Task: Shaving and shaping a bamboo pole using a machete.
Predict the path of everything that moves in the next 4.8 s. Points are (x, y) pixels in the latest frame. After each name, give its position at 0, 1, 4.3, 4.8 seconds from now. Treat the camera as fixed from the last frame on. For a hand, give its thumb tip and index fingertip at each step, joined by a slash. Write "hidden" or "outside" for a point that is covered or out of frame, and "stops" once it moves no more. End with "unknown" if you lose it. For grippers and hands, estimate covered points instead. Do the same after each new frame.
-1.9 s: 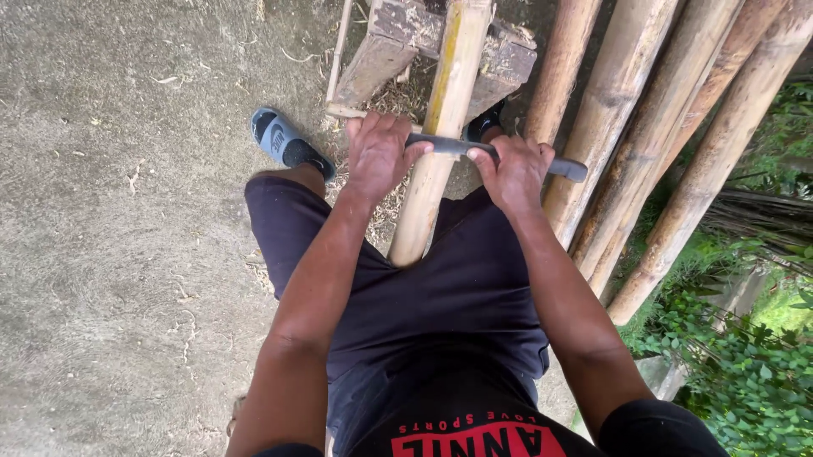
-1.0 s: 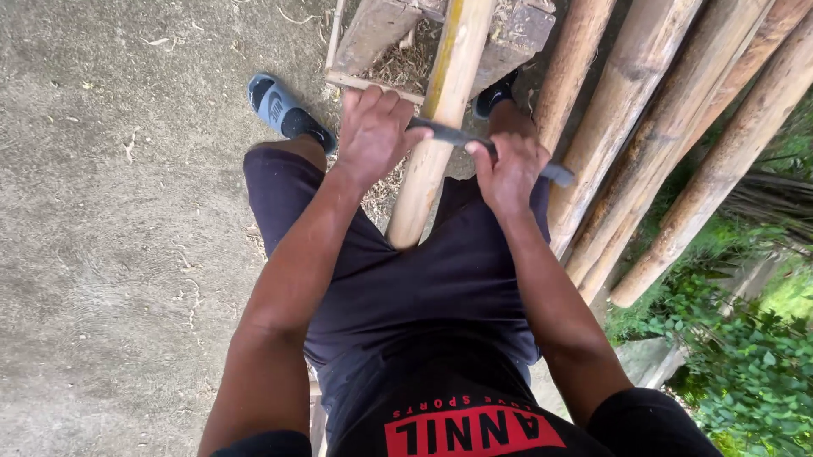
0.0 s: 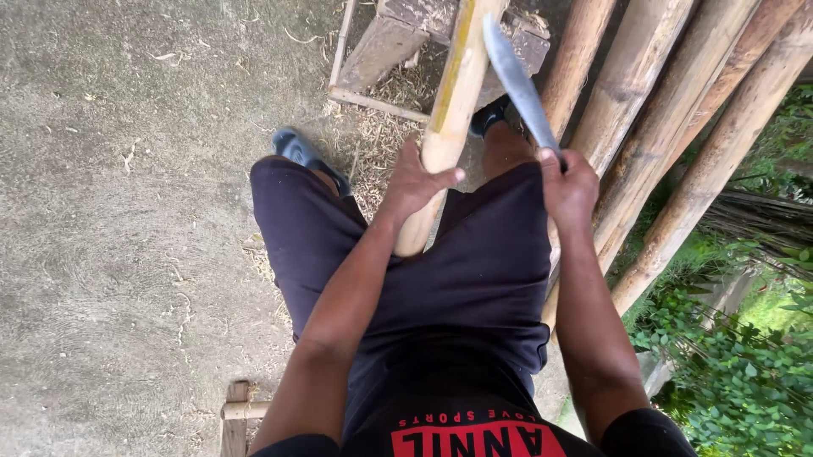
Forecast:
machete with dark handle: (528, 104) (591, 50) hidden hidden
pale shaved bamboo pole: (450, 117) (510, 19) (485, 93) (481, 128)
left hand: (458, 164)/(416, 125) (503, 119)/(461, 90) (455, 192)/(417, 171) (417, 237)/(404, 243)
right hand: (545, 150)/(550, 165) (591, 73)/(586, 83) unknown

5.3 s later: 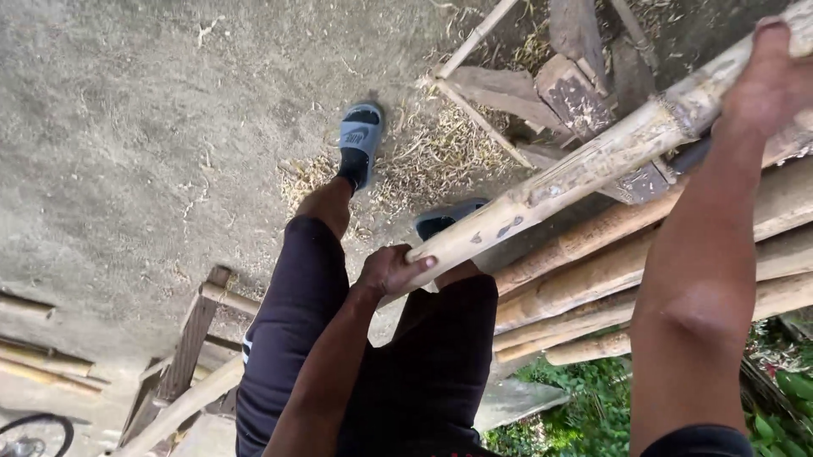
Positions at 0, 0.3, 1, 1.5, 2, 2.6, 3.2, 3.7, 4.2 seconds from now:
machete with dark handle: hidden (494, 69) (485, 189) (452, 203) (449, 217) (451, 227) (449, 223) (492, 169) (502, 149)
pale shaved bamboo pole: (553, 190) (523, 170) (462, 181) (456, 182) (434, 182) (421, 194) stops
left hand: (433, 268)/(419, 262) (443, 272)/(411, 239) (402, 274)/(384, 227) (397, 272)/(379, 223) (393, 267)/(380, 222) (403, 177)/(413, 147) (401, 145)/(388, 147) (442, 101)/(436, 96) (446, 95)/(439, 83)

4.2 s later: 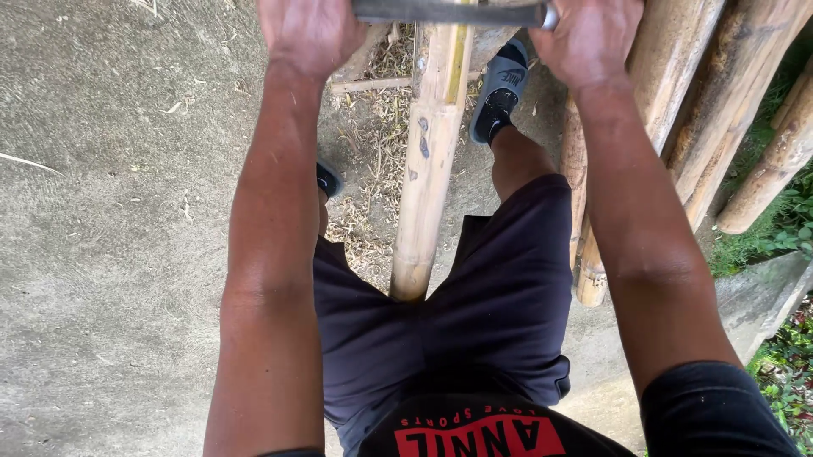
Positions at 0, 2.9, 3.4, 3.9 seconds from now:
machete with dark handle: (457, 13) hidden (434, 92) hidden
right hand: (543, 23)/(561, 25) outside (558, 13)/(556, 67) outside

